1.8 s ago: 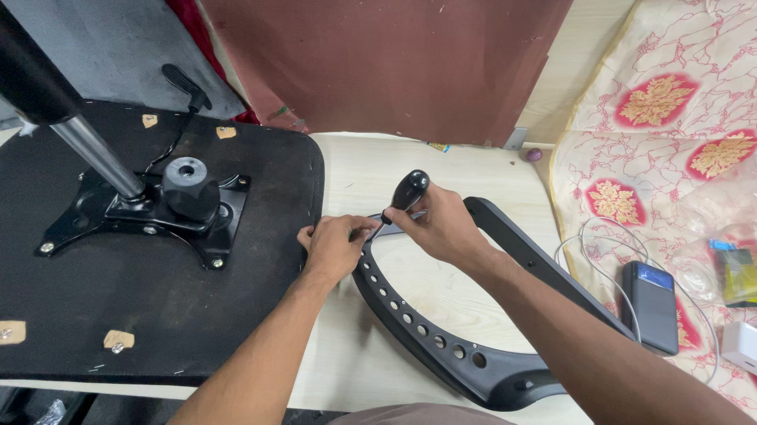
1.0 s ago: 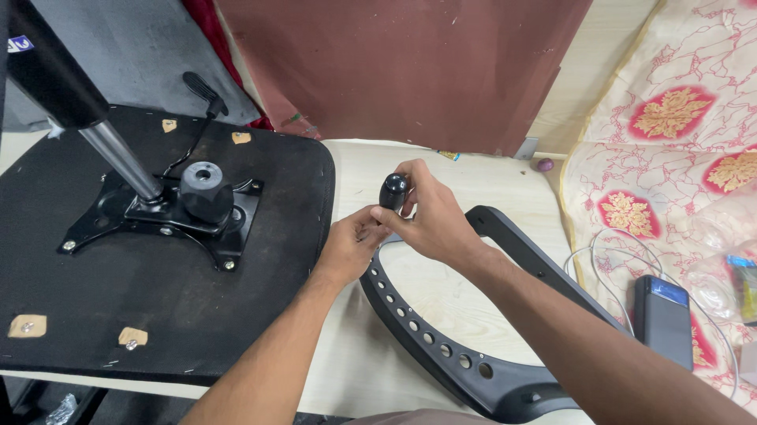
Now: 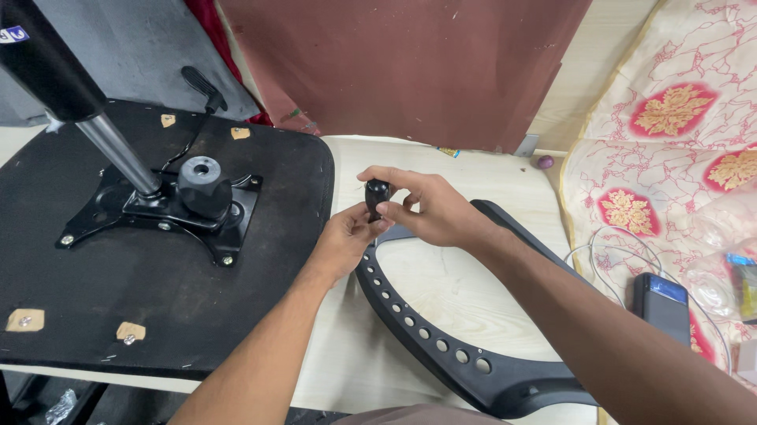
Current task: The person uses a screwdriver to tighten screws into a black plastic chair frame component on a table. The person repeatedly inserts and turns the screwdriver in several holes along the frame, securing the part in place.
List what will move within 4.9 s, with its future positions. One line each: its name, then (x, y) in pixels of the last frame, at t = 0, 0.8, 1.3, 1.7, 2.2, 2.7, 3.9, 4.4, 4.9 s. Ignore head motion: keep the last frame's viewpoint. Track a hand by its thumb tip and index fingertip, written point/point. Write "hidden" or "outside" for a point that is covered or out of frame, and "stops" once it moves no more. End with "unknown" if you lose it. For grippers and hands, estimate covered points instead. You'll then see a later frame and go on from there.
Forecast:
left hand: (389, 219)/(391, 217) (398, 235)/(389, 222) (395, 222)/(396, 220) (399, 225)/(389, 223) (391, 223)/(392, 216) (388, 228)/(386, 219) (399, 236)/(375, 225) (388, 224)/(387, 210) (405, 231)/(375, 229)
right hand: (378, 208)/(360, 175) (378, 218)/(356, 196) (386, 201)/(366, 182) (391, 191)/(382, 174) (398, 190)/(378, 185) (388, 190)/(372, 184) (382, 195)/(370, 199) (401, 174)/(383, 182) (390, 188)/(375, 190)

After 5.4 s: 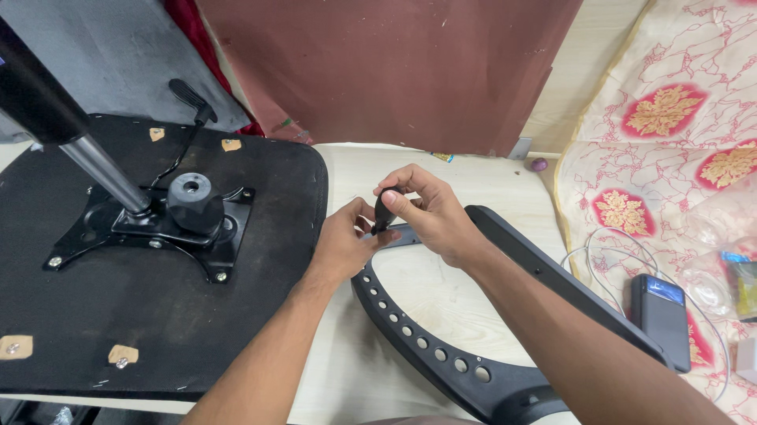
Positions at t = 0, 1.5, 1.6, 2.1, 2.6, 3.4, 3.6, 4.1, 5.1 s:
left hand: (402, 238)/(375, 229) (387, 229)/(382, 217) (388, 232)/(382, 219) (391, 238)/(366, 232) (387, 238)/(369, 235) (386, 236)/(371, 228) (390, 234)/(372, 229) (393, 235)/(372, 222) (386, 233)/(380, 222)
right hand: (386, 196)/(383, 194) (395, 186)/(375, 181) (396, 188)/(373, 182) (378, 197)/(368, 181) (385, 191)/(358, 188) (386, 187)/(364, 193) (384, 184)/(362, 190) (382, 188)/(379, 186) (381, 190)/(376, 188)

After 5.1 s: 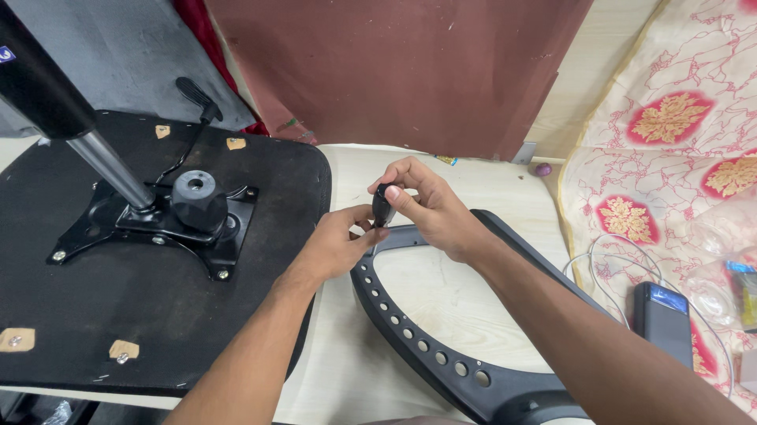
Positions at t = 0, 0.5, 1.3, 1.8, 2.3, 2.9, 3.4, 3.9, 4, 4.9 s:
left hand: (391, 233)/(386, 222) (397, 238)/(368, 236) (397, 236)/(371, 234) (393, 233)/(387, 222) (399, 235)/(372, 231) (387, 234)/(382, 223) (397, 240)/(373, 229) (397, 237)/(375, 234) (398, 236)/(368, 235) (397, 235)/(363, 233)
right hand: (389, 189)/(384, 187) (382, 193)/(365, 198) (380, 198)/(367, 194) (391, 190)/(388, 188) (383, 194)/(369, 195) (397, 186)/(382, 188) (383, 197)/(369, 184) (396, 182)/(369, 187) stops

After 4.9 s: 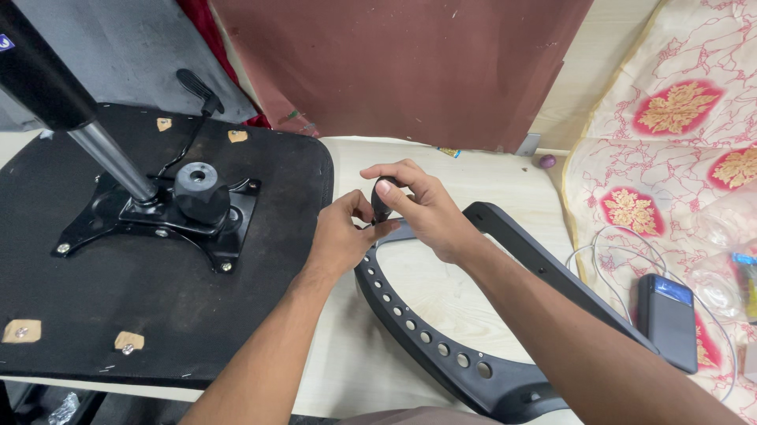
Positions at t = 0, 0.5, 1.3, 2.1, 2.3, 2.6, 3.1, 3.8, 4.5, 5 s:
left hand: (398, 227)/(364, 225) (389, 221)/(385, 210) (395, 219)/(389, 202) (396, 219)/(389, 206) (393, 220)/(382, 210) (399, 222)/(367, 222) (389, 222)/(386, 209) (387, 221)/(385, 206) (386, 226)/(381, 211) (398, 218)/(367, 216)
right hand: (381, 188)/(364, 181) (399, 172)/(385, 176) (402, 172)/(395, 168) (388, 172)/(390, 169) (398, 170)/(387, 170) (381, 181)/(370, 179) (399, 170)/(381, 171) (391, 176)/(386, 164) (376, 189)/(361, 172) (371, 197)/(370, 155)

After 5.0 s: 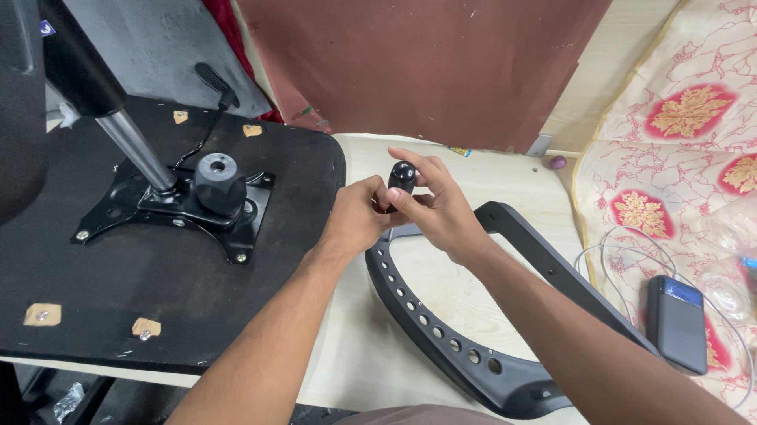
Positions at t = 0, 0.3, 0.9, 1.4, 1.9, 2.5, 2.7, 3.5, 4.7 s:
black-handled screwdriver: (396, 194) (398, 194) (407, 197) (430, 199) (438, 273) (427, 272) (427, 270) (425, 274) (438, 276)
left hand: (414, 215)/(383, 212) (409, 219)/(397, 204) (410, 232)/(399, 207) (382, 242)/(379, 238) (382, 245)/(388, 241) (386, 236)/(388, 237) (386, 239)/(387, 237) (388, 244)/(384, 229) (391, 238)/(393, 232)
right hand: (390, 192)/(389, 151) (403, 188)/(398, 147) (399, 195)/(408, 142) (424, 181)/(437, 140) (396, 240)/(403, 232) (395, 237)/(403, 233) (396, 235)/(403, 232) (394, 238)/(413, 222) (409, 234)/(421, 223)

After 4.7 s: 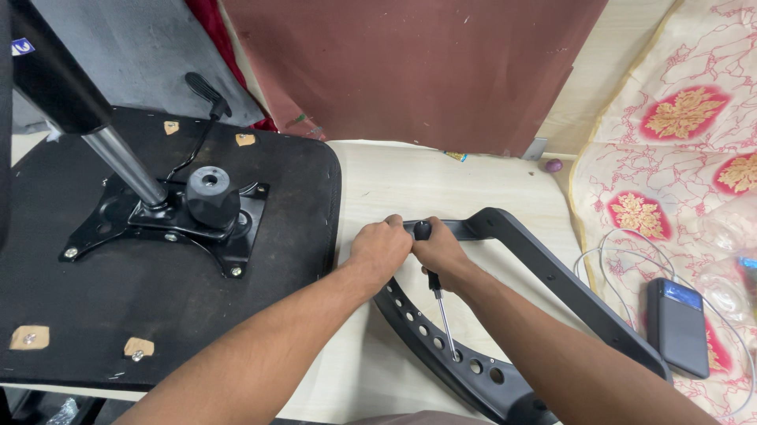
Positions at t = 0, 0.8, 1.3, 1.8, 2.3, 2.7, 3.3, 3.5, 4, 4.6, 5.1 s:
black-handled screwdriver: (435, 286) (411, 205) (411, 209) (409, 209) (411, 207) (410, 204) (414, 208) (410, 202) (413, 204) stops
left hand: (387, 248)/(389, 241) (391, 243)/(393, 240) (393, 245)/(396, 245) (395, 250)/(387, 244) (397, 253)/(392, 238) (394, 241)/(397, 234) (402, 244)/(397, 239) (403, 241)/(399, 235) (406, 226)/(415, 200) (416, 224)/(419, 214) (419, 227)/(415, 204)
right hand: (405, 244)/(418, 231) (412, 174)/(417, 167) (408, 182)/(413, 174) (407, 190)/(423, 173) (410, 186)/(412, 164) (428, 187)/(429, 159) (415, 189)/(438, 170) (419, 188)/(425, 163) (421, 189)/(434, 163) (424, 188)/(428, 151) (419, 197)/(418, 170)

